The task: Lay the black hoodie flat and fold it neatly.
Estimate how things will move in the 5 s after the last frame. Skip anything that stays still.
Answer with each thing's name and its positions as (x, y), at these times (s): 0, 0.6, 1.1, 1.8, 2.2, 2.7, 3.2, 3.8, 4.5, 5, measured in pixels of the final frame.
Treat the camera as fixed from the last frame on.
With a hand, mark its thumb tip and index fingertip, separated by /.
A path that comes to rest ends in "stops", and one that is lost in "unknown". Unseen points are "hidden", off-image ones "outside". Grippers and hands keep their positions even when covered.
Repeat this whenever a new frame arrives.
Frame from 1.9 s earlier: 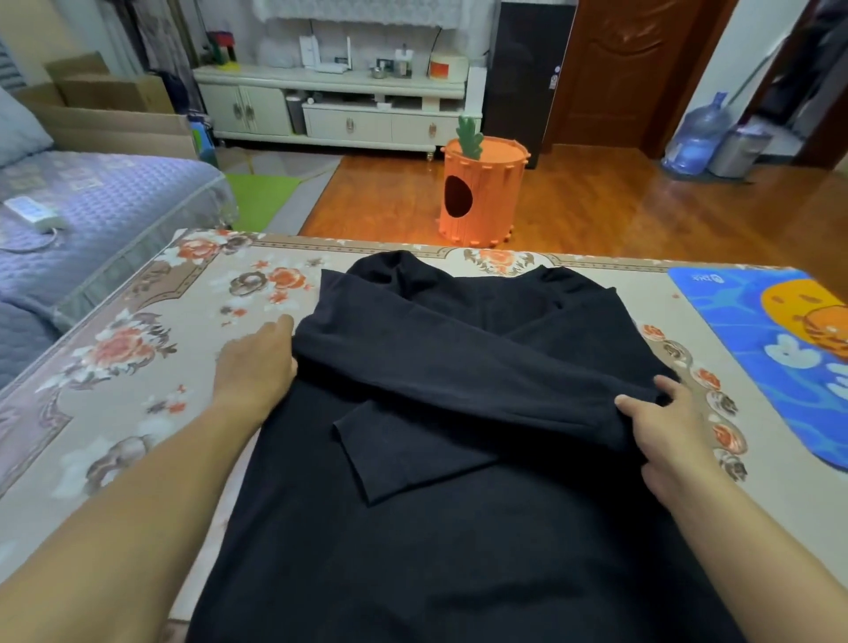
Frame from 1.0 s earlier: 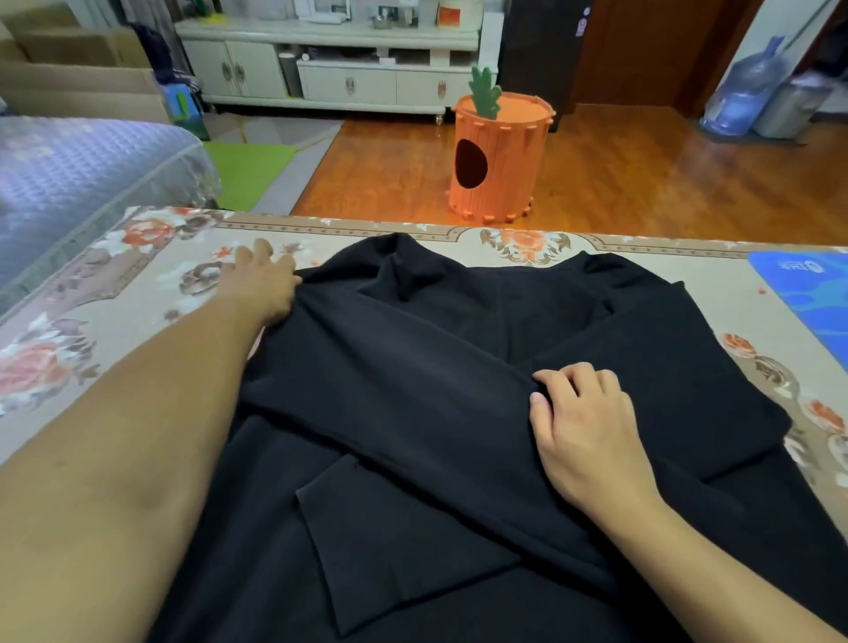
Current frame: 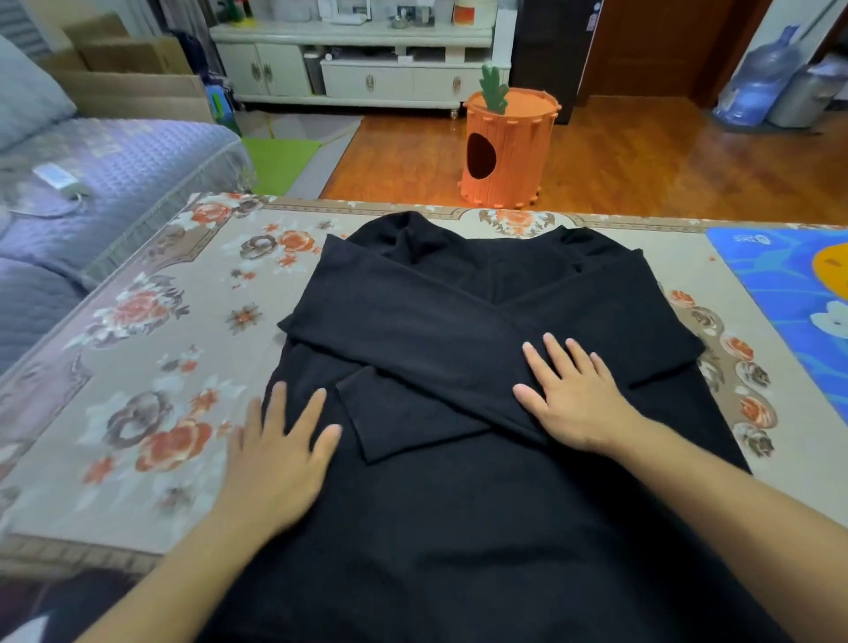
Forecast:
black hoodie: (484, 424) (469, 420) (461, 383) (528, 405) (542, 412) (547, 418) (551, 415) (554, 381) (537, 376) (544, 384)
left hand: (332, 426)/(318, 387) (280, 381)/(262, 401) (294, 325)/(283, 329) (381, 381)/(360, 349) (429, 482)/(431, 434) (444, 602)/(484, 549) (363, 596)/(433, 556) (342, 386)/(364, 386) (619, 445)/(616, 398) (531, 499)/(533, 430)
right hand: (518, 384)/(530, 347) (453, 249)/(461, 240) (486, 244)/(514, 235) (602, 341)/(613, 311) (598, 474)/(571, 418) (737, 615)/(689, 533) (822, 623)/(718, 537) (757, 411)/(727, 402) (736, 405)/(746, 397) (691, 433)/(703, 395)

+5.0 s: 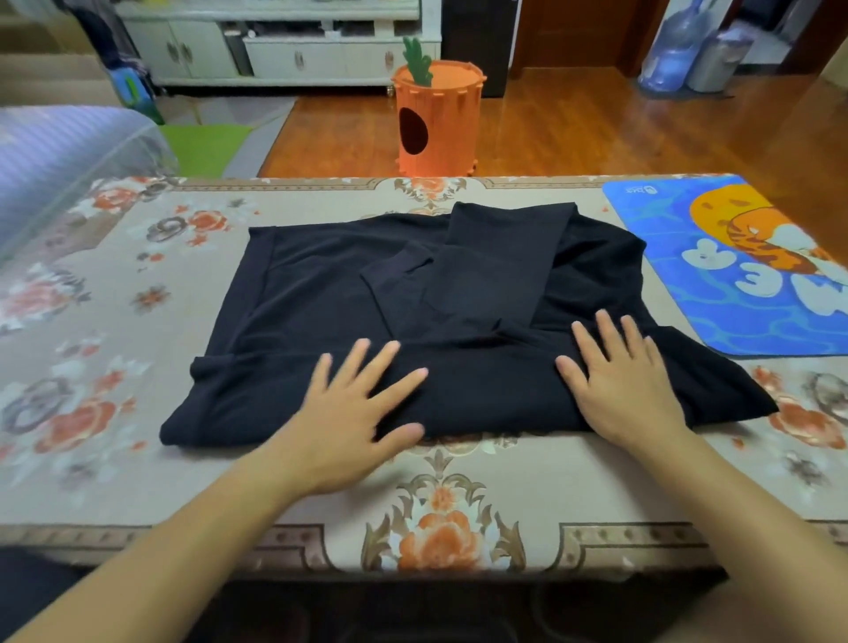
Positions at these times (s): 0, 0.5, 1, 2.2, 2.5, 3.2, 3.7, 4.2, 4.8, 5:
black hoodie: (444, 331) (450, 329) (454, 381) (441, 367) (440, 382) (442, 403) (438, 398) (459, 400) (432, 404) (421, 402)
left hand: (415, 427)/(422, 369) (283, 428)/(321, 380) (235, 507)/(312, 452) (341, 254)/(333, 246) (301, 257)/(284, 251) (233, 375)/(255, 372) (496, 367)/(516, 336) (470, 330)/(485, 332) (535, 325)/(515, 339) (545, 383)/(531, 341)
right hand: (564, 357)/(581, 326) (583, 404)/(553, 362) (622, 490)/(557, 426) (528, 255)/(532, 242) (569, 250)/(578, 237) (633, 376)/(600, 373) (629, 359)/(610, 331) (632, 349)/(628, 342) (610, 295)/(602, 272) (587, 340)/(605, 305)

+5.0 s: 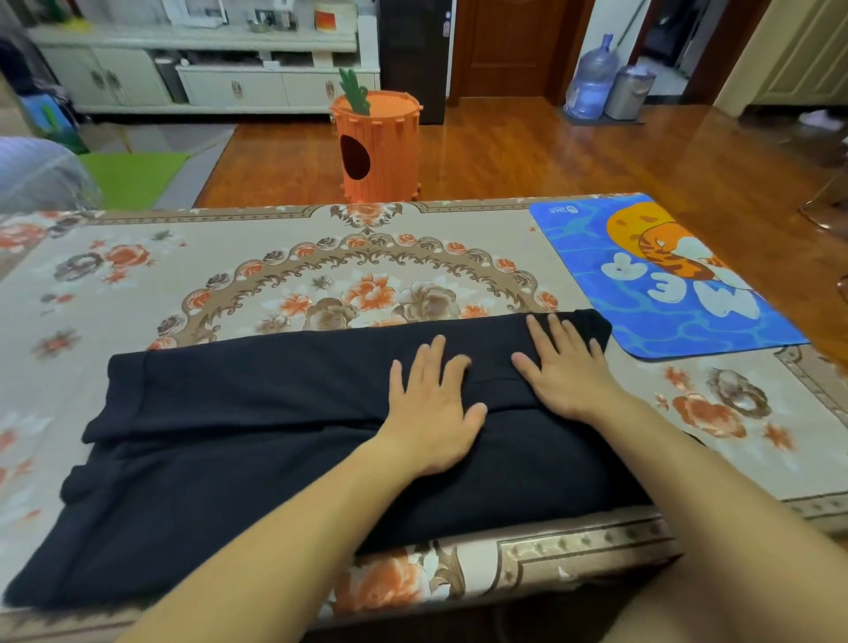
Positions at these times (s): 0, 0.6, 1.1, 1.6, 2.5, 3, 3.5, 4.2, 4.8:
black hoodie: (358, 431) (386, 426) (390, 429) (391, 429) (399, 424) (422, 424) (459, 394) (468, 411) (510, 408)
left hand: (478, 400)/(464, 359) (180, 437)/(202, 423) (157, 464)/(180, 454) (149, 424)/(169, 436) (91, 417)/(76, 463) (199, 320)/(198, 353) (520, 383)/(504, 377) (427, 393)/(417, 342) (496, 410)/(479, 359)
right hand: (517, 354)/(533, 319) (394, 418)/(398, 366) (391, 407)/(390, 361) (382, 455)/(381, 405) (381, 398)/(382, 361) (392, 375)/(389, 356) (541, 359)/(527, 374) (526, 304)/(536, 312) (616, 337)/(622, 352)

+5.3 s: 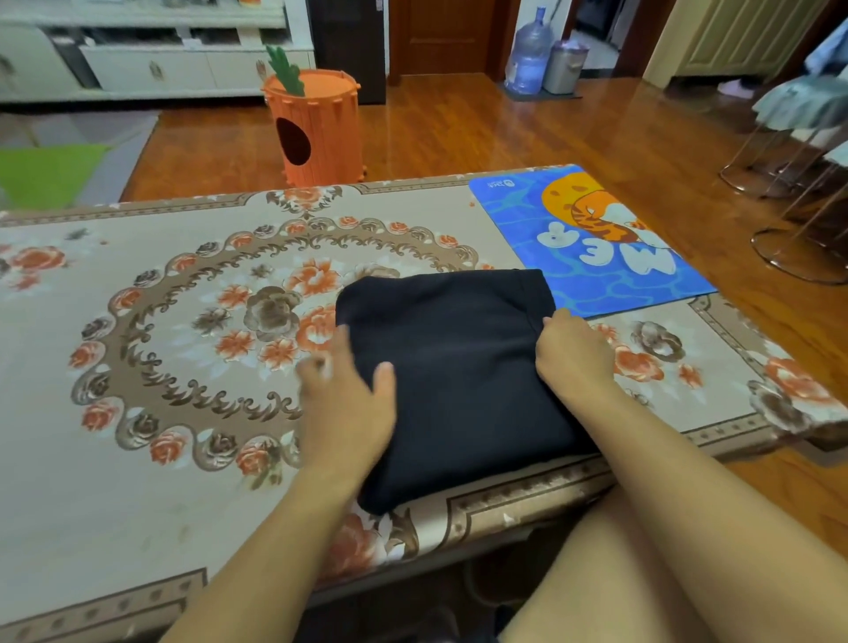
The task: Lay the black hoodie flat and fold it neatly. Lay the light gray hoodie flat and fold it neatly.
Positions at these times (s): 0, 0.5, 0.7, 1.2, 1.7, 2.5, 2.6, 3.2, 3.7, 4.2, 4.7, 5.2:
black hoodie: (457, 378) (352, 381) (352, 376) (337, 379) (369, 372) (376, 396) (380, 394) (528, 273) (584, 221) (578, 214) (555, 210) (555, 210)
left hand: (387, 362)/(345, 326) (265, 324)/(271, 295) (360, 369)/(338, 327) (264, 410)/(215, 384) (292, 365)/(251, 349) (274, 351)/(274, 405) (291, 348)/(292, 385) (431, 275)/(445, 272) (535, 227)/(521, 229) (536, 245)/(512, 227) (28, 401)/(46, 386) unknown
right hand: (552, 323)/(561, 328) (481, 396)/(503, 417) (380, 263)/(385, 253) (402, 309)/(420, 286) (462, 355)/(480, 344) (461, 330)/(486, 340) (450, 333)/(473, 345) (560, 240)/(548, 239) (627, 213)/(635, 225) (623, 224)/(633, 187) (217, 279)/(214, 245) unknown

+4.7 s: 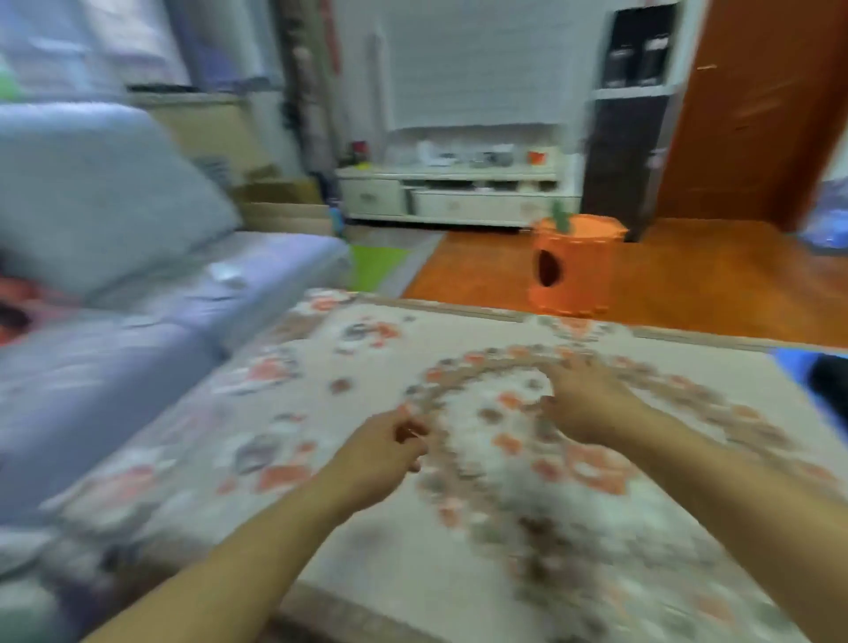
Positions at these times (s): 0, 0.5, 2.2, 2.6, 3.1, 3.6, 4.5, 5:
light gray hoodie: hidden outside (523, 436) (558, 377) (535, 427) (550, 441) (520, 415) (564, 376)
left hand: (420, 445)/(431, 438) outside (346, 333)/(349, 337) (539, 110)/(536, 69) (446, 443)/(434, 413) (443, 438)/(433, 414) (315, 312)/(313, 320) (481, 442)/(482, 426)
right hand: (541, 395)/(539, 364) outside (765, 356)/(768, 361) (834, 378)/outside (737, 510)/(726, 457) outside (607, 307)/(610, 313) (632, 458)/(630, 455)

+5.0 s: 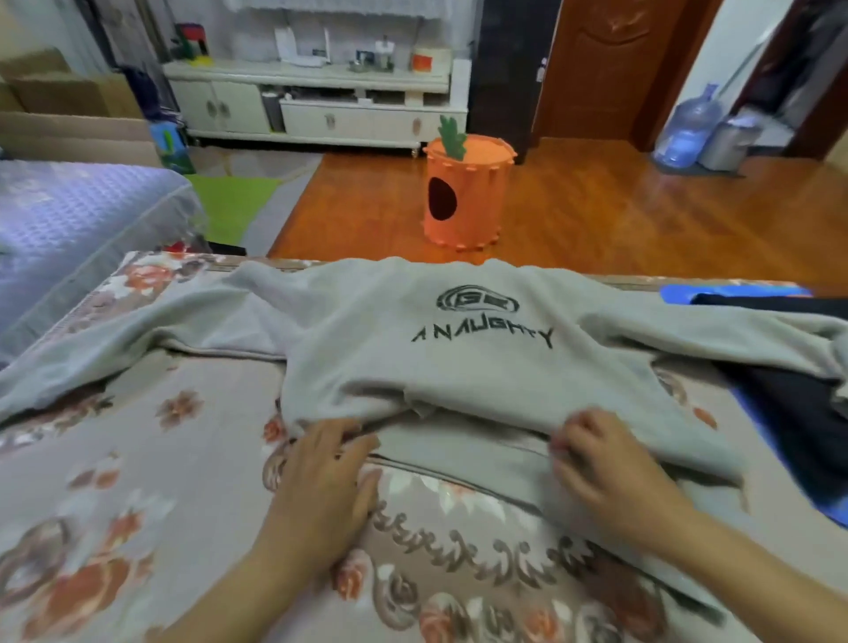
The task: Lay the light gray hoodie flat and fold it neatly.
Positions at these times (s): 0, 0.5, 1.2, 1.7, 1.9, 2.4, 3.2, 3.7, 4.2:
light gray hoodie: (470, 365) (488, 376) (488, 495) (488, 482) (497, 500) (492, 566) (395, 427) (396, 404) (448, 469)
left hand: (377, 473)/(376, 445) (395, 461)/(392, 407) outside (227, 589)/(211, 582) (213, 622)/(198, 587) outside (43, 401)/(41, 364) outside (423, 399)/(416, 378)
right hand: (553, 460)/(548, 451) (629, 526)/(589, 478) outside (755, 610)/(770, 581) outside/(829, 583) outside (212, 398)/(229, 382) (213, 370)/(226, 351) (490, 396)/(472, 377)

